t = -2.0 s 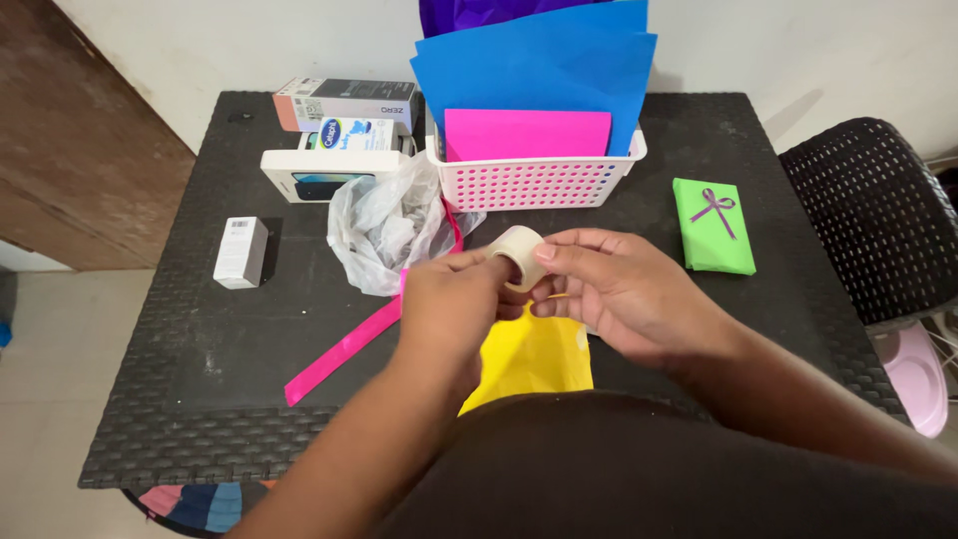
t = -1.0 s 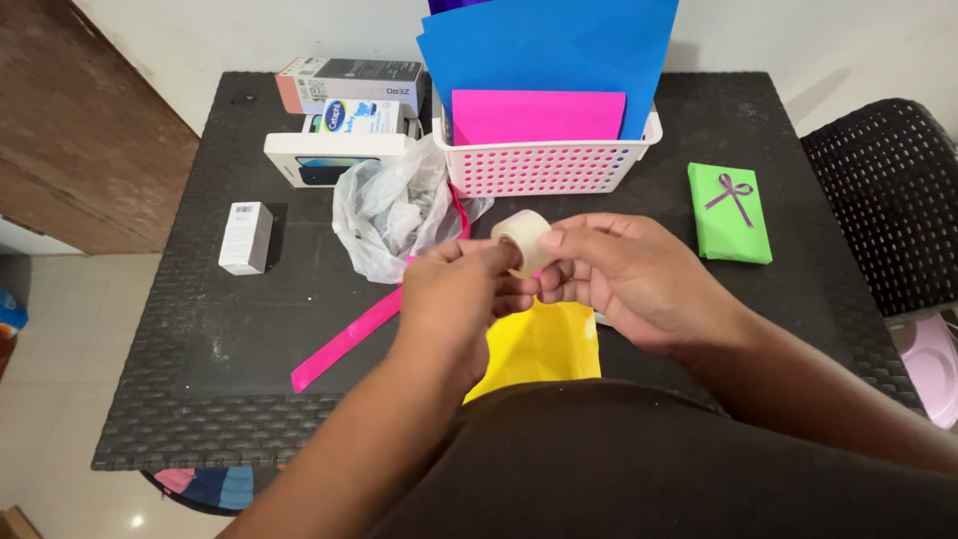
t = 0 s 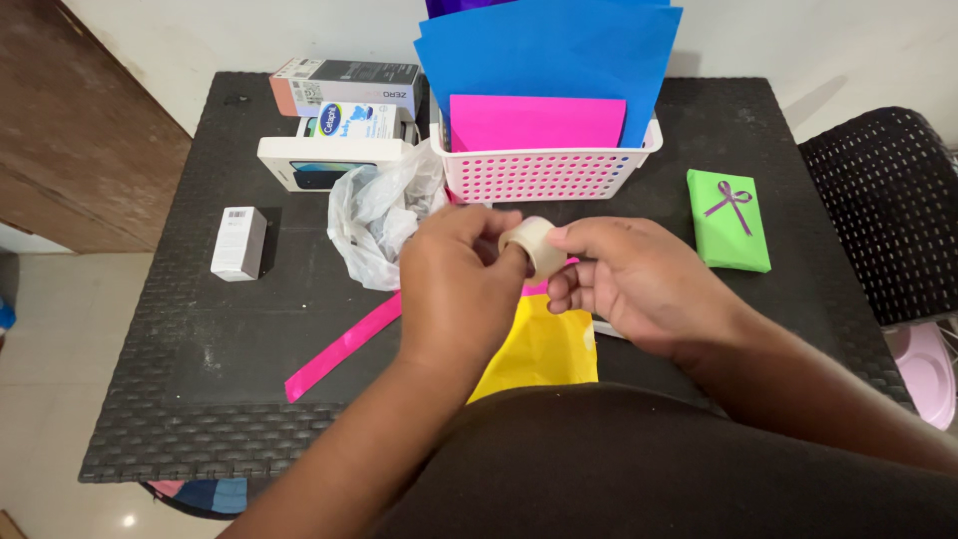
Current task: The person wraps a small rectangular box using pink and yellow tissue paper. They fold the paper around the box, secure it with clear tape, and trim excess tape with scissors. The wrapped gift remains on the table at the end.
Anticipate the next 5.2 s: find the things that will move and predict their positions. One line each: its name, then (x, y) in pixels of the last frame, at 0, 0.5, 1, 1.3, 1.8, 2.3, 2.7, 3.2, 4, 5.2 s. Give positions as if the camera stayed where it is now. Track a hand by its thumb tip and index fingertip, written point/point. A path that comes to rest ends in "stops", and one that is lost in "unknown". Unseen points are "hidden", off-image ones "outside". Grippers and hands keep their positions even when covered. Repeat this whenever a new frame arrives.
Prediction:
clear tape roll: (533, 247) (530, 240) (536, 241) (526, 242) (544, 240) (590, 239) (534, 217) (525, 216) (526, 220) (451, 267)
left hand: (517, 244)/(515, 224) (509, 240)/(513, 213) (514, 241)/(523, 211) (507, 242)/(513, 211) (522, 235)/(534, 208) (596, 274)/(572, 240) (554, 238)/(526, 220) (541, 242)/(511, 228) (532, 257)/(521, 222) (433, 290)/(437, 268)
right hand: (566, 230)/(538, 245) (568, 229)/(539, 246) (574, 226)/(539, 241) (566, 239)/(543, 248) (581, 237)/(539, 234) (610, 202)/(578, 208) (557, 235)/(555, 195) (543, 242)/(546, 203) (551, 251)/(563, 214) (470, 311)/(496, 262)

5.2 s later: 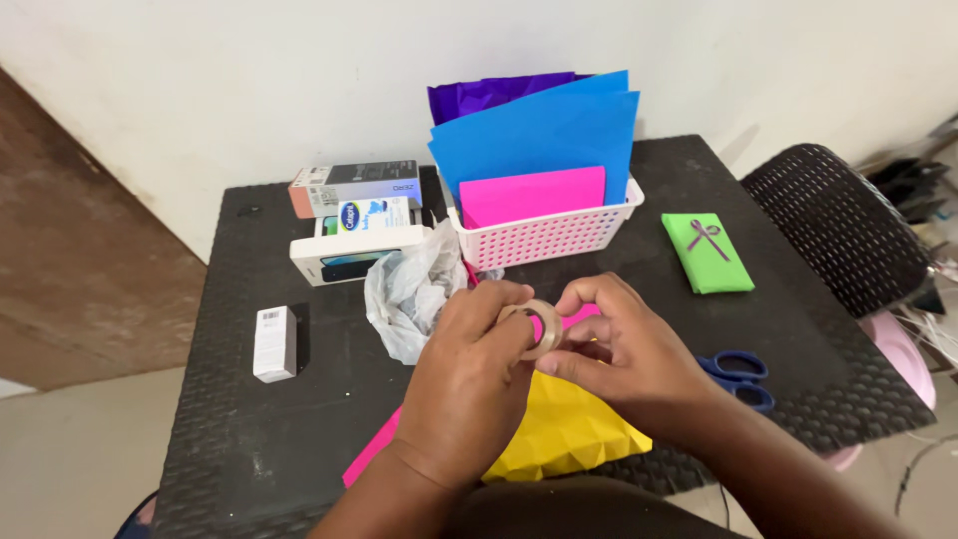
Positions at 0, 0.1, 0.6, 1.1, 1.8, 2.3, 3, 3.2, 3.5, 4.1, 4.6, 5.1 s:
clear tape roll: (533, 328) (532, 331) (548, 323) (609, 301) (663, 259) (657, 266) (634, 275) (632, 273) (660, 282) (654, 291) (624, 264) (630, 246)
left hand: (529, 350)/(536, 328) (529, 354)/(536, 332) (540, 343)/(552, 322) (613, 323)/(624, 302) (661, 281)/(677, 258) (665, 301)/(659, 254) (626, 276)/(624, 248) (620, 275)/(621, 249) (654, 288)/(655, 255) (655, 299)/(657, 266) (647, 278)/(626, 254) (633, 272)/(627, 246)
right hand: (550, 366)/(562, 318) (548, 367)/(561, 323) (562, 358)/(577, 316) (628, 334)/(633, 297) (678, 284)/(679, 248) (674, 284)/(654, 244) (669, 258)/(643, 267) (666, 264)/(640, 267) (684, 260)/(644, 275) (679, 272)/(646, 282) (651, 249)/(627, 249) (642, 265)/(637, 232)

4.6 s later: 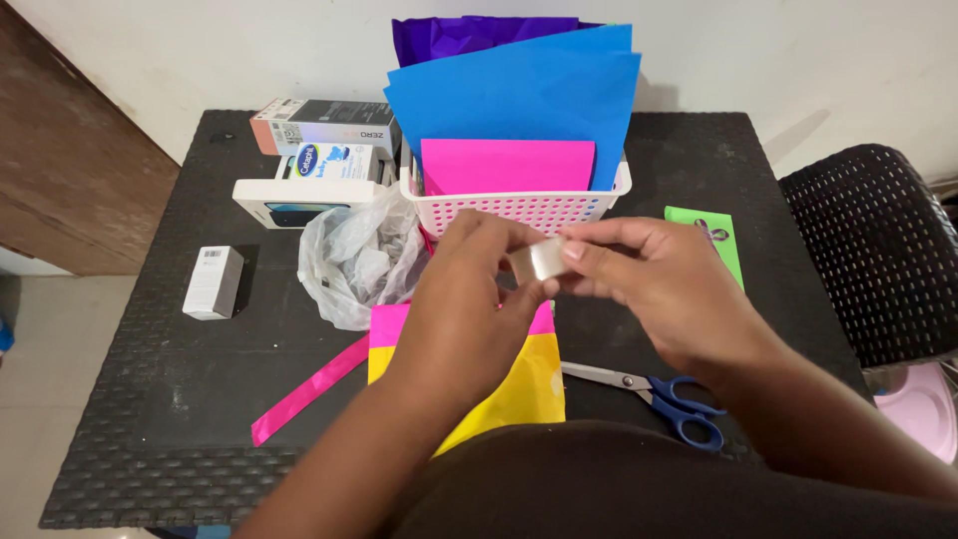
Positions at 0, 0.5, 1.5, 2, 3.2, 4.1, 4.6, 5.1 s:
clear tape roll: (540, 262) (537, 246) (557, 277) (558, 283) (565, 297) stops
left hand: (553, 286)/(536, 253) (536, 276)/(524, 246) (548, 298)/(561, 266) (545, 300)/(561, 263) (551, 310)/(575, 278) (545, 306)/(568, 270) stops
right hand: (580, 249)/(561, 243) (548, 270)/(553, 228) (591, 238)/(558, 259) (584, 261)/(558, 269) (609, 285)/(558, 285) (606, 277)/(569, 279) (604, 271)/(576, 277) (597, 285)/(565, 278)

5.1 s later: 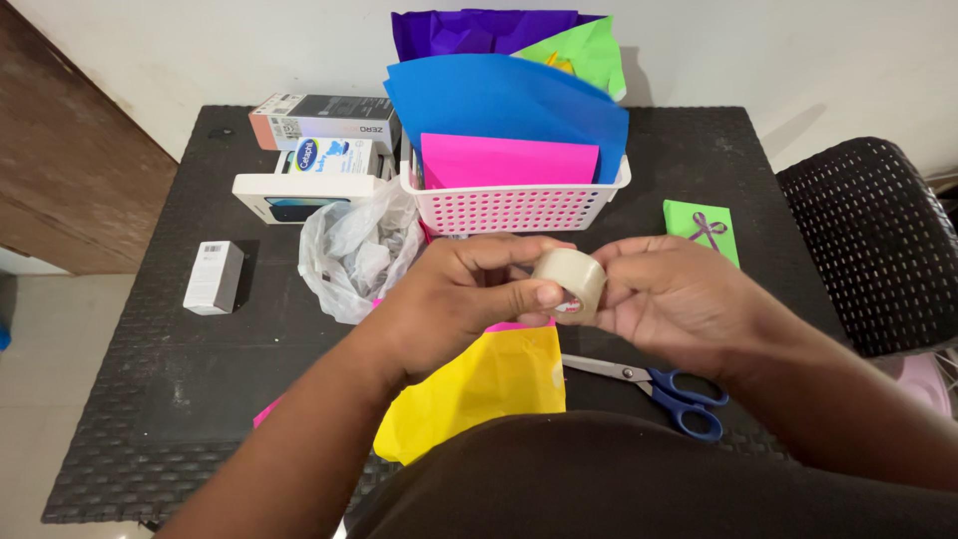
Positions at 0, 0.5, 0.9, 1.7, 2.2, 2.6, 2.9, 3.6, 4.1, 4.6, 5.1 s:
clear tape roll: (569, 284) (543, 286) (503, 299) (396, 285) (353, 298) (338, 300) (377, 302) (494, 333) (549, 341) (535, 329) (496, 342)
left hand: (551, 294)/(570, 256) (529, 298)/(548, 267) (483, 305)/(511, 283) (358, 275)/(404, 279) (318, 280)/(375, 286) (321, 277)/(365, 305) (355, 288)/(392, 297) (487, 319)/(487, 295) (536, 332)/(525, 265) (507, 289)/(519, 275) (517, 310)/(510, 271)
right hand: (602, 276)/(569, 270) (586, 281)/(554, 273) (552, 304)/(544, 283) (445, 300)/(443, 245) (400, 301)/(399, 287) (376, 283)/(365, 279) (412, 270)/(417, 259) (518, 271)/(526, 260) (563, 271)/(572, 262) (586, 264)/(594, 255) (681, 403)/(678, 378)

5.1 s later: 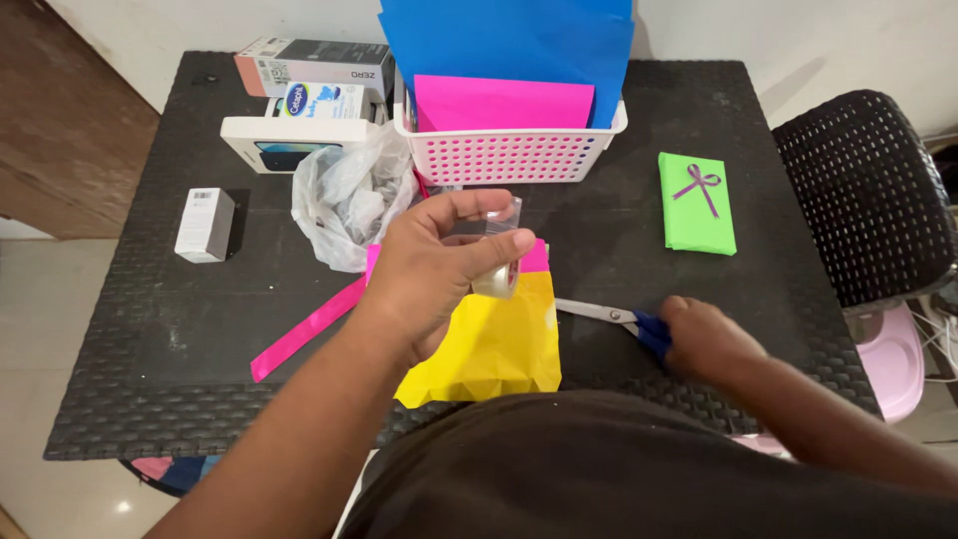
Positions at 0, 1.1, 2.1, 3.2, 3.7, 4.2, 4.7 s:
clear tape roll: (497, 274) (463, 276) (470, 286) hidden hidden (483, 180) (548, 241)
blue-handled scissors: (635, 322) (640, 289) (637, 296) (636, 312) stops
small piece of clear tape: hidden hidden (473, 194) (466, 128) (468, 132) hidden hidden
left hand: (518, 240)/(511, 206) (469, 276)/(479, 219) (479, 279)/(454, 198) (431, 202)/(451, 141) (436, 197)/(457, 148) (490, 182)/(445, 75) (564, 228)/(511, 171)
right hand: (669, 348)/(667, 325) (698, 331)/(682, 317) (652, 332)/(666, 313) (489, 131)/(494, 141) (483, 133)/(489, 149) (522, 158)/(499, 164) (564, 200)/(564, 200)

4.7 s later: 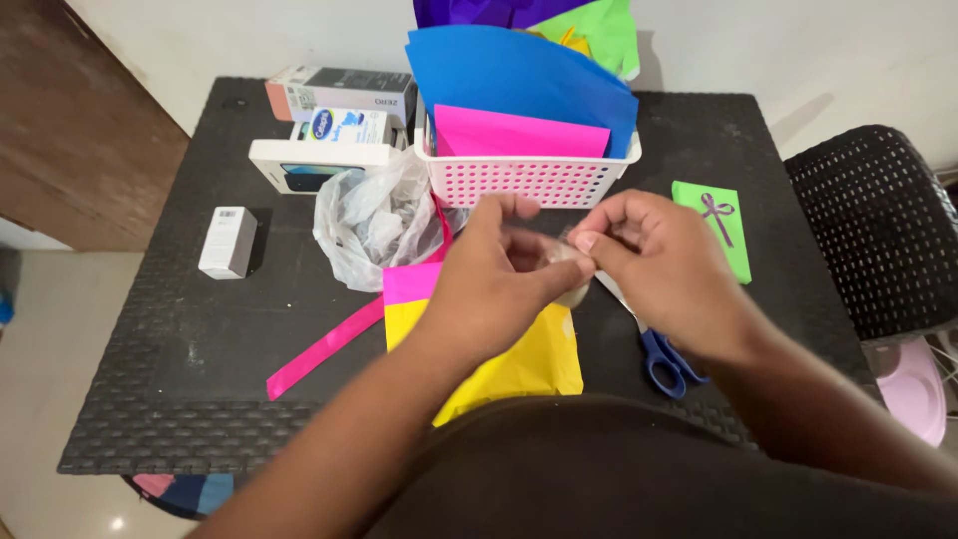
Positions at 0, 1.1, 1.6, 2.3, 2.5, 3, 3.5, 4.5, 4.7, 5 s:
clear tape roll: (567, 279) (616, 364) (631, 348) (598, 334) (599, 335) (606, 334) (585, 331) (463, 260) (467, 255) (476, 265)
blue-handled scissors: (648, 334) (648, 334) (668, 330) (763, 353) (762, 338) (746, 324) (696, 322) (647, 311) stops
small piece of clear tape: hidden hidden hidden hidden hidden hidden (590, 239) (549, 171) (538, 168) (536, 173)
left hand: (584, 268)/(534, 211) (647, 351)/(626, 314) (658, 341)/(628, 281) (616, 338)/(595, 273) (620, 339)/(598, 273) (624, 342)/(609, 269) (604, 333)/(552, 228) (484, 268)/(464, 187) stops
right hand: (584, 240)/(583, 240) (625, 305)/(621, 302) (677, 374)/(693, 357) (829, 396)/(780, 367) (818, 378)/(775, 356) (795, 370)/(782, 355) (713, 363)/(718, 347) (547, 175)/(548, 181) (538, 171)/(539, 180) (533, 171)/(537, 185)

